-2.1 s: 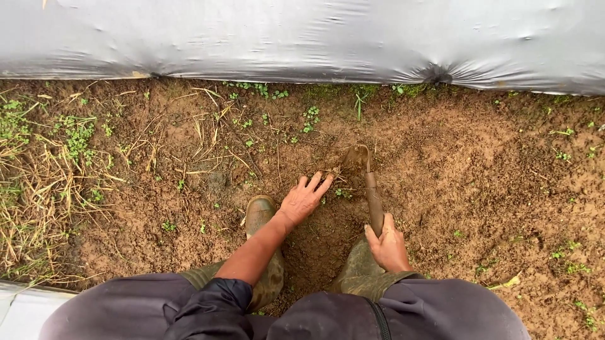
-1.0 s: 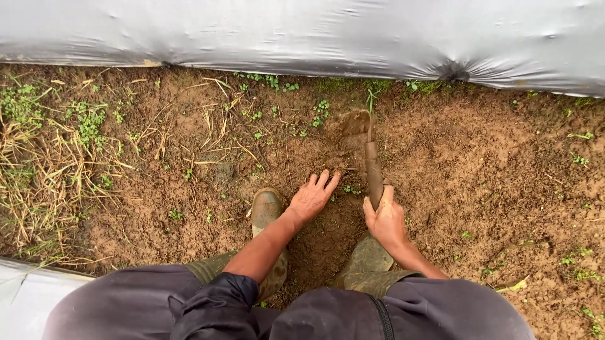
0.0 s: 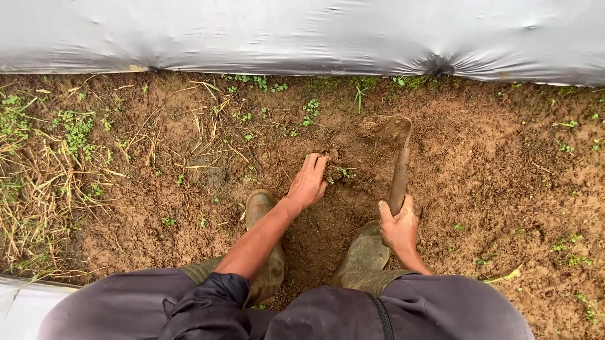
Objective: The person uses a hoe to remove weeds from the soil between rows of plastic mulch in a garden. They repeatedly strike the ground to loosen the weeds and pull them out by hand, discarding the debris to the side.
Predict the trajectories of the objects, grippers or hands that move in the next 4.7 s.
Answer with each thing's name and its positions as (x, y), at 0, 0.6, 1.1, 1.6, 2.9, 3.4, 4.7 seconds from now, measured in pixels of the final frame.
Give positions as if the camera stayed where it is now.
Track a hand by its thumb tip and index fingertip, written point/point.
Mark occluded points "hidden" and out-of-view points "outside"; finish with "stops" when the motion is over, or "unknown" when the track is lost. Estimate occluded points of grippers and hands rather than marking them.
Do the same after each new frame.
small hand hoe with wooden handle: (403, 163) (423, 166) (444, 173) (445, 177) (430, 170) (397, 139) (320, 156)
bunch of small green weeds: (342, 174) (342, 174) (377, 156) (374, 153) (346, 78) (322, 120) (252, 163)
left hand: (322, 184)/(327, 163) (361, 183)/(348, 147) (374, 181)/(381, 148) (370, 177)/(372, 158) (358, 110)/(357, 89) (334, 145)/(328, 134) (307, 175)/(300, 156)
right hand: (376, 206)/(388, 205) (392, 205)/(401, 207) (408, 209)/(416, 212) (406, 211)/(416, 217) (396, 208)/(409, 207) (375, 184)/(386, 182) (320, 199)/(332, 192)

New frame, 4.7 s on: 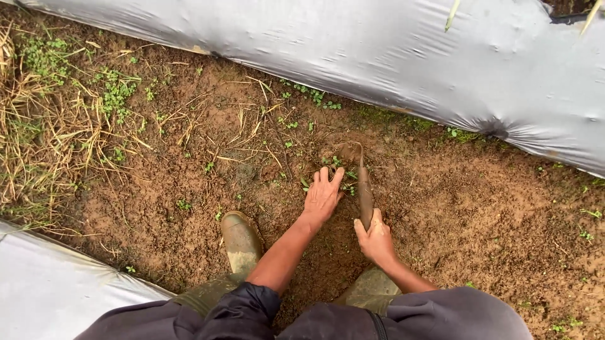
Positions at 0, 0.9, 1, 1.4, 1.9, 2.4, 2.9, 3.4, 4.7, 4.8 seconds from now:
small hand hoe with wooden handle: (363, 180) (308, 179) (330, 169) (339, 169) (299, 186) (327, 154) (308, 141) (300, 150) (305, 122) (308, 122)
bunch of small green weeds: (331, 178) (277, 172) (276, 172) (271, 172) (270, 173) (256, 176) (254, 177) (254, 177) (240, 177) (239, 176)
left hand: (340, 194)/(339, 174) (282, 183)/(288, 156) (283, 184)/(286, 158) (285, 185)/(280, 158) (281, 188)/(276, 162) (271, 188)/(260, 162) (270, 190)/(258, 164) (270, 191)/(258, 165) (255, 191)/(241, 168) (255, 192)/(241, 168)
right hand: (354, 222)/(365, 218) (289, 212)/(300, 213) (306, 200)/(314, 202) (315, 202)/(324, 204) (279, 223)/(291, 221) (305, 183)/(313, 184) (291, 176)/(300, 178) (285, 186)/(294, 187) (294, 160)/(306, 157) (298, 160)/(310, 157)

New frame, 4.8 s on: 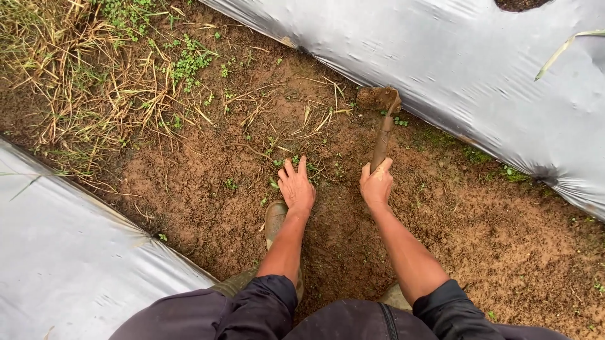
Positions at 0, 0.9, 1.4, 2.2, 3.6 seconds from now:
small hand hoe with wooden handle: (385, 131) (369, 140) (361, 128) (357, 140) (336, 132)
bunch of small green weeds: (297, 168) (297, 168) (297, 167) (296, 170) (283, 174)
left hand: (308, 186)/(301, 160) (308, 186)/(302, 160) (308, 185)/(301, 161) (308, 187)/(301, 161) (293, 187)/(285, 161)
right hand: (366, 165)/(378, 164) (342, 175)/(353, 176) (342, 165)/(355, 164) (340, 172)/(348, 172) (325, 164)/(328, 164)

